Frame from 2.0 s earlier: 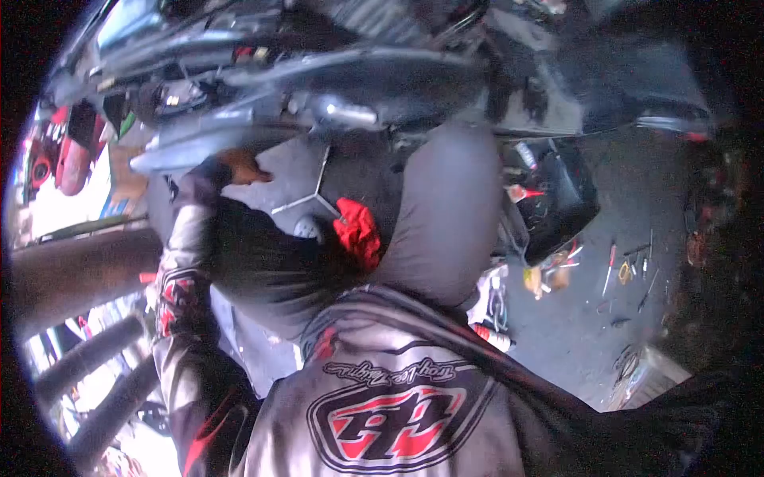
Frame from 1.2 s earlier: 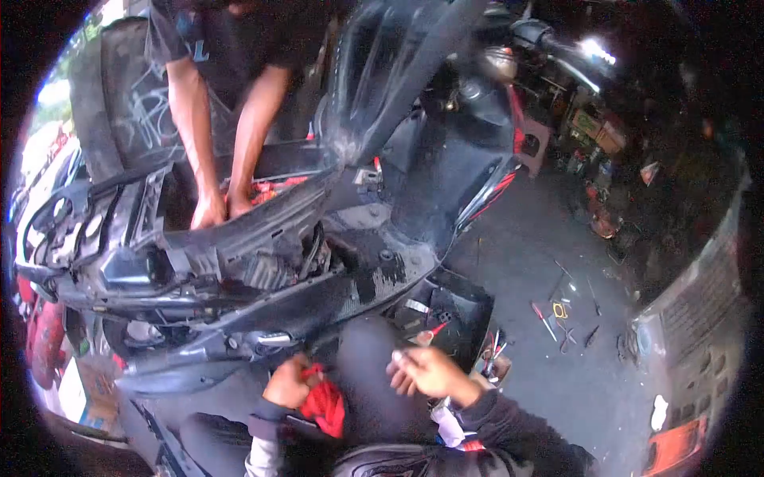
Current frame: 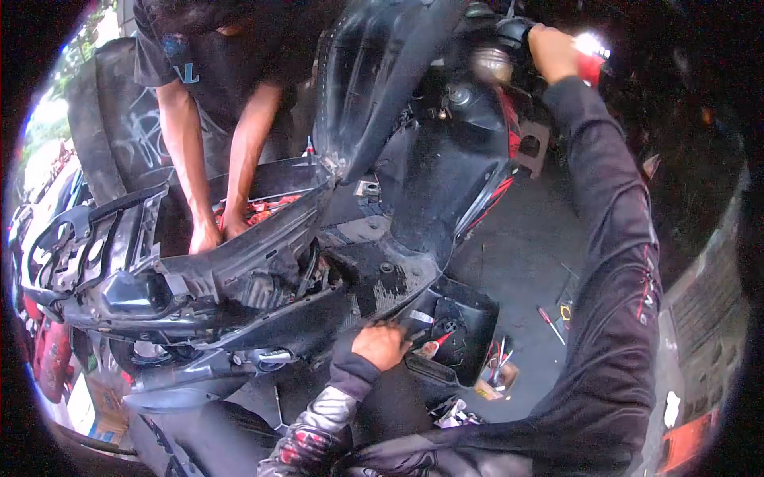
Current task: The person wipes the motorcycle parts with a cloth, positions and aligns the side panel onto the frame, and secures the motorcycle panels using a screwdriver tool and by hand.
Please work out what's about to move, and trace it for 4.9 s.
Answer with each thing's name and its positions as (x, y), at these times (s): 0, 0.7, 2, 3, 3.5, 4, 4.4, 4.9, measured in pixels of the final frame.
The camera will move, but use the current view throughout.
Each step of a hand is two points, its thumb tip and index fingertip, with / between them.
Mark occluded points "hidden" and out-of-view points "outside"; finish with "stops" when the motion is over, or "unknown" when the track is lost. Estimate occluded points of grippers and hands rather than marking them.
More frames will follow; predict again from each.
red cloth: (589, 67) (574, 95) (533, 76) (592, 29) (534, 48) (630, 104) (549, 51) (596, 114)
left hand: (408, 344)/(399, 332) (391, 340)/(382, 332) stops
right hand: (540, 41)/(543, 34) (597, 48)/(592, 57) (529, 74)/(527, 71) (574, 28)/(574, 31) (546, 49)/(546, 43) (614, 102)/(619, 89) (552, 68)/(551, 62) (586, 68)/(585, 64)

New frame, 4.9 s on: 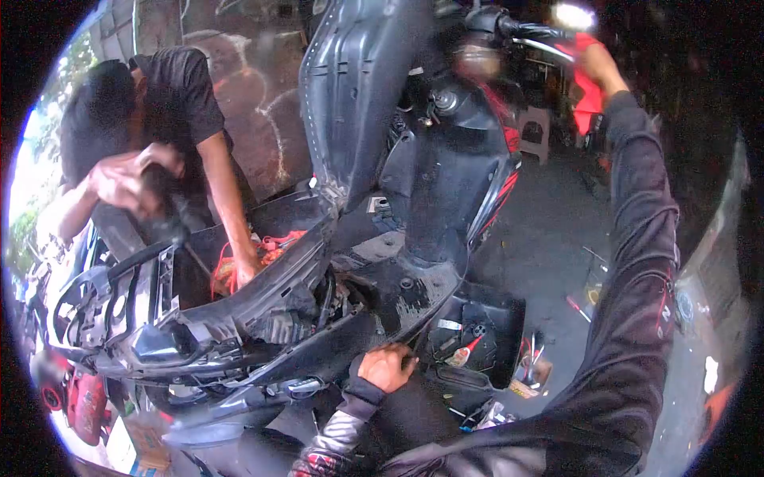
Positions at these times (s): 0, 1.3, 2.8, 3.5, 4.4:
red cloth: (586, 89) (537, 31) (521, 57) (537, 44) outside
right hand: (566, 43)/(564, 39) (550, 25)/(555, 20) (512, 38)/(517, 35) (544, 36)/(551, 32) (487, 11)/(493, 2)

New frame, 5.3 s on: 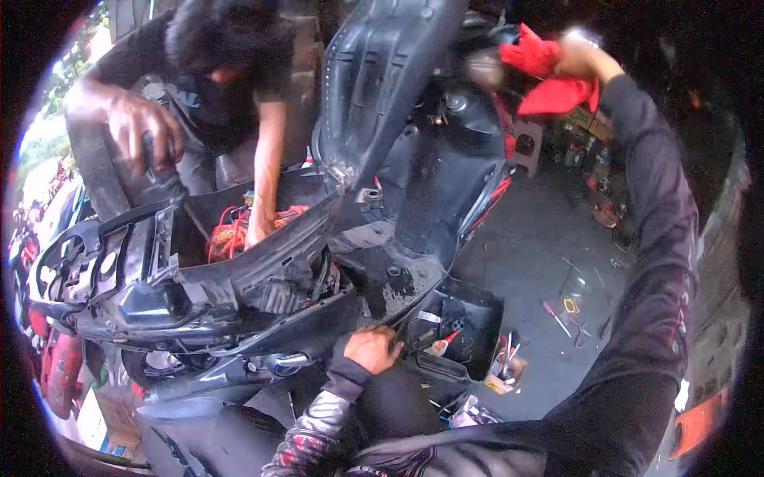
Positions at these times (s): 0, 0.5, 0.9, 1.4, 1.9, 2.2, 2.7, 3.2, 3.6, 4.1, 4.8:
red cloth: (543, 69) (428, 207) (402, 344) (403, 350) (402, 348) (399, 349) (400, 347) (397, 348) (362, 312) (534, 33) (533, 56)
left hand: (402, 344)/(392, 338) (382, 287)/(415, 275) (399, 353)/(397, 334) (399, 361)/(401, 337) (399, 359)/(399, 335) (397, 359)/(399, 335) (396, 359)/(393, 336) (395, 359)/(392, 337) (383, 336)/(353, 308) (395, 321)/(383, 301) (397, 336)/(382, 327)
right hand: (559, 62)/(556, 49) (471, 193)/(459, 168) (540, 64)/(547, 40) (545, 49)/(546, 50) (533, 57)/(541, 51) (536, 48)/(539, 41) (533, 50)/(540, 46) (524, 44)/(529, 35) (403, 286)/(400, 273) (546, 37)/(554, 24) (545, 58)/(552, 49)

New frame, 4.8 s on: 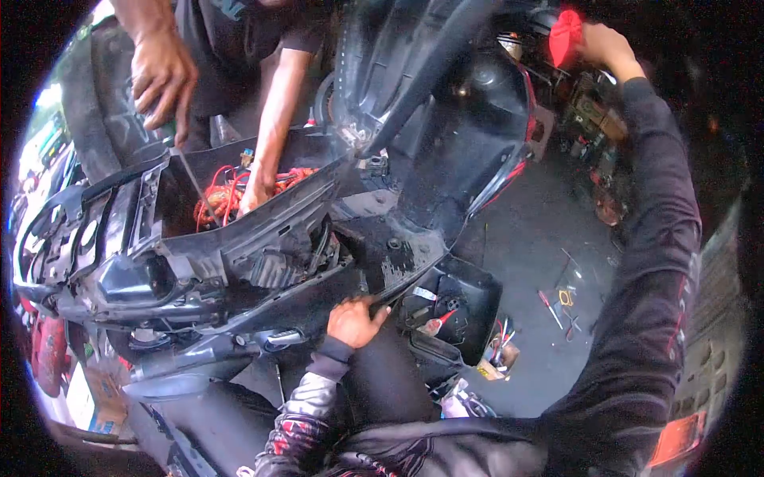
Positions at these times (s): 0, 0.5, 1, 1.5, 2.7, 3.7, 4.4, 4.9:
red cloth: (566, 38) (620, 87) (535, 157) (340, 350) (314, 411) (315, 436) (310, 432) (307, 430)
black side panel with red stripes: (177, 451) (177, 451) (177, 451) (177, 451) (177, 451) (177, 451) outside outside
left hand: (389, 312)/(373, 301) (387, 313)/(373, 305) (379, 322)/(371, 307) (314, 363)/(343, 348) (283, 419)/(313, 407) outside/(266, 440) outside outside
right hand: (578, 43)/(587, 35) (636, 65)/(614, 60) (533, 169)/(530, 158) (349, 391)/(334, 365) (315, 425)/(306, 408) (313, 472)/(290, 452) (322, 432)/(305, 410) (299, 435)/(291, 417)

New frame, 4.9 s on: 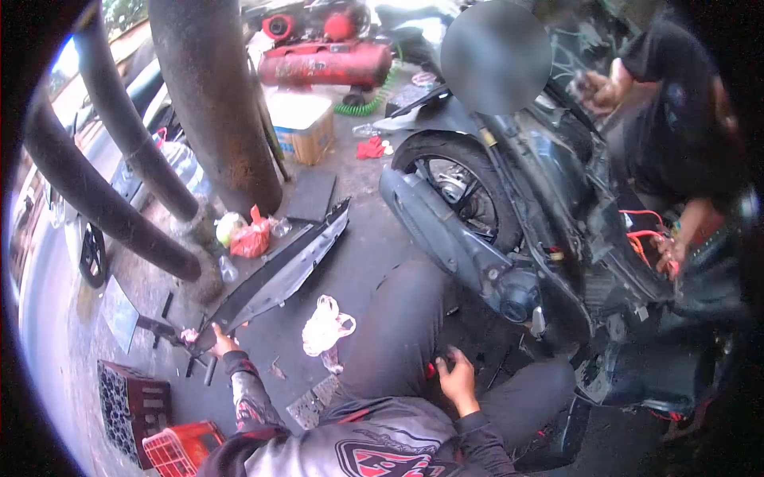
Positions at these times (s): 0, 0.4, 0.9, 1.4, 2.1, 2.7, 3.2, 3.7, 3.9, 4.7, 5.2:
black side panel with red stripes: (281, 274) (303, 251) (422, 287) (484, 267) (550, 226) (550, 204) (548, 201) (564, 202) (565, 206) (569, 218) (565, 214)
left hand: (212, 326)/(213, 327) (274, 276)/(256, 247) (491, 354)/(544, 332) (374, 236)/(346, 207) (478, 164)/(494, 163) (527, 164)/(516, 162) (548, 169)/(514, 164) (542, 170)/(518, 152) (543, 174)/(516, 149) (533, 173)/(494, 148) (518, 214)/(494, 186)
right hand: (438, 360)/(451, 347) (496, 332)/(495, 306) (498, 379)/(536, 351) (554, 385)/(584, 377) (614, 344)/(650, 326) (603, 341)/(635, 324) (597, 343)/(622, 330) (611, 327)/(632, 316) (608, 327)/(631, 316) (598, 324)/(623, 312) (580, 303)/(626, 273)

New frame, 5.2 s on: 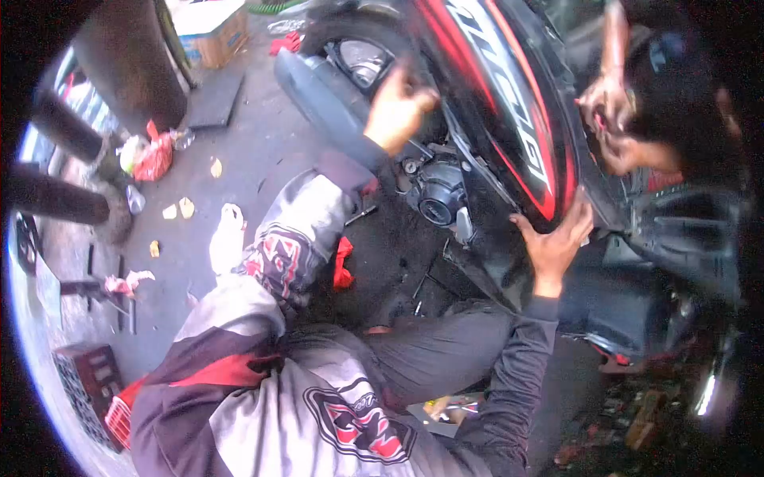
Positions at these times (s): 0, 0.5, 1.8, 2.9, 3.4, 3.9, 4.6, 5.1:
black side panel with red stripes: (501, 95) (503, 79) (503, 93) (502, 98) (480, 56) (473, 50) (502, 121) (480, 101)
left hand: (435, 87)/(406, 56) (457, 117)/(421, 73) (459, 129)/(427, 74) (454, 129)/(432, 79) (442, 102)/(433, 82) (447, 104)/(436, 78) (482, 117)/(429, 81) (460, 94)/(448, 83)
right hand: (519, 210)/(583, 184) (526, 207)/(589, 177) (510, 206)/(579, 183) (504, 201)/(572, 180) (451, 143)/(523, 83) (451, 145)/(504, 83) (588, 239)/(580, 231) (540, 254)/(547, 243)

